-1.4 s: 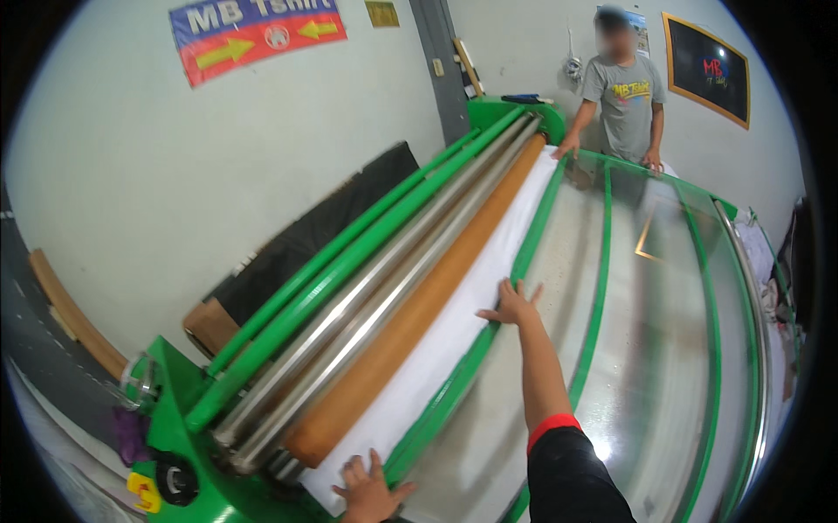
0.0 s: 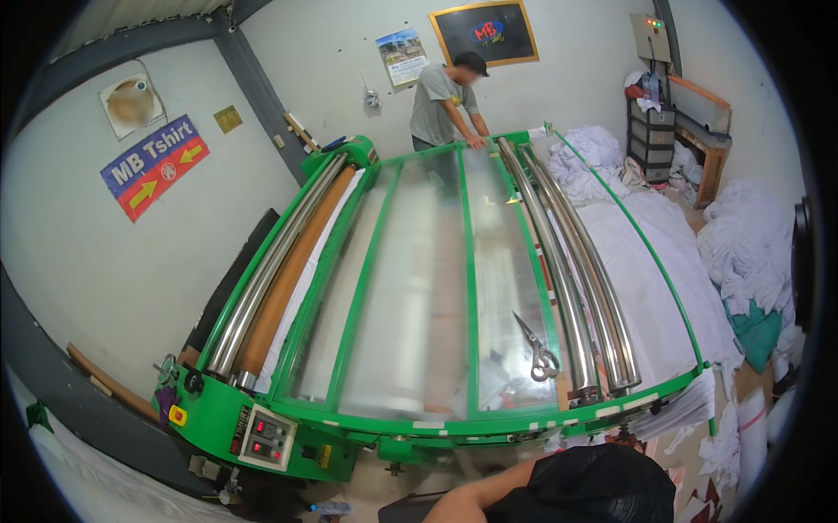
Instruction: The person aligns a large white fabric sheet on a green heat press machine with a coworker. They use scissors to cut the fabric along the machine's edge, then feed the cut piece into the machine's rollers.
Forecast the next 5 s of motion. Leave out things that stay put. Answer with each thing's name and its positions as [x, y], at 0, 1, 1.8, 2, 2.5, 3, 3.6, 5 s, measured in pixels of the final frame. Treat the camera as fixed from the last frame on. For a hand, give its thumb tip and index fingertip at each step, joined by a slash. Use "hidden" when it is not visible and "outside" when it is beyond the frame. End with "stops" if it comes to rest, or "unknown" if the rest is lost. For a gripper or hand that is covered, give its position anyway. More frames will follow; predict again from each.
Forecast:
left hand: outside outside [568, 486]/[582, 454] [629, 467]/[644, 428] [700, 412]/[689, 408] [512, 468]/[529, 456] [444, 460]/[456, 457] [635, 390]/[654, 381]
right hand: outside [590, 468]/[576, 473] [520, 475]/[480, 491] [511, 483]/[485, 492] [523, 502]/[492, 496] [524, 456]/[505, 440] [600, 491]/[546, 501] [625, 415]/[633, 397]

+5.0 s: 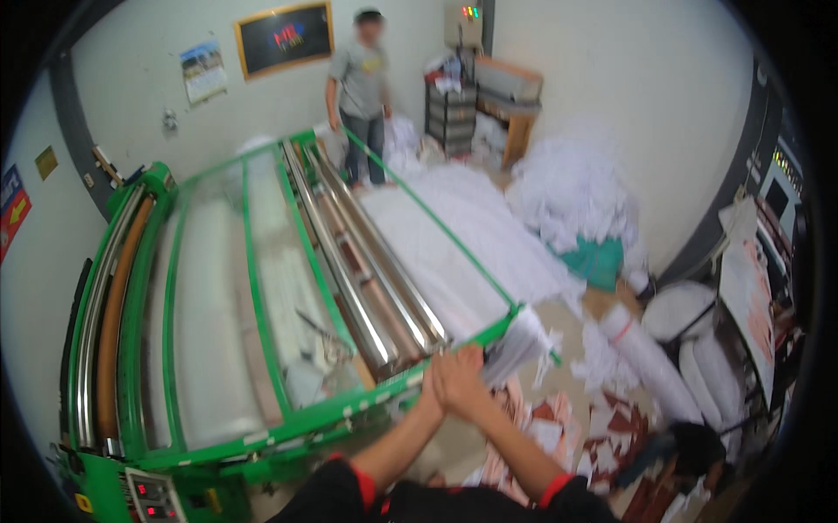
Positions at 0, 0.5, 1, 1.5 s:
left hand: [448, 347]/[466, 334] [450, 339]/[468, 330] [443, 390]/[461, 385] [454, 368]/[470, 363]
right hand: [434, 376]/[435, 356] [487, 471]/[490, 452] [572, 400]/[548, 393] [563, 437]/[541, 421]

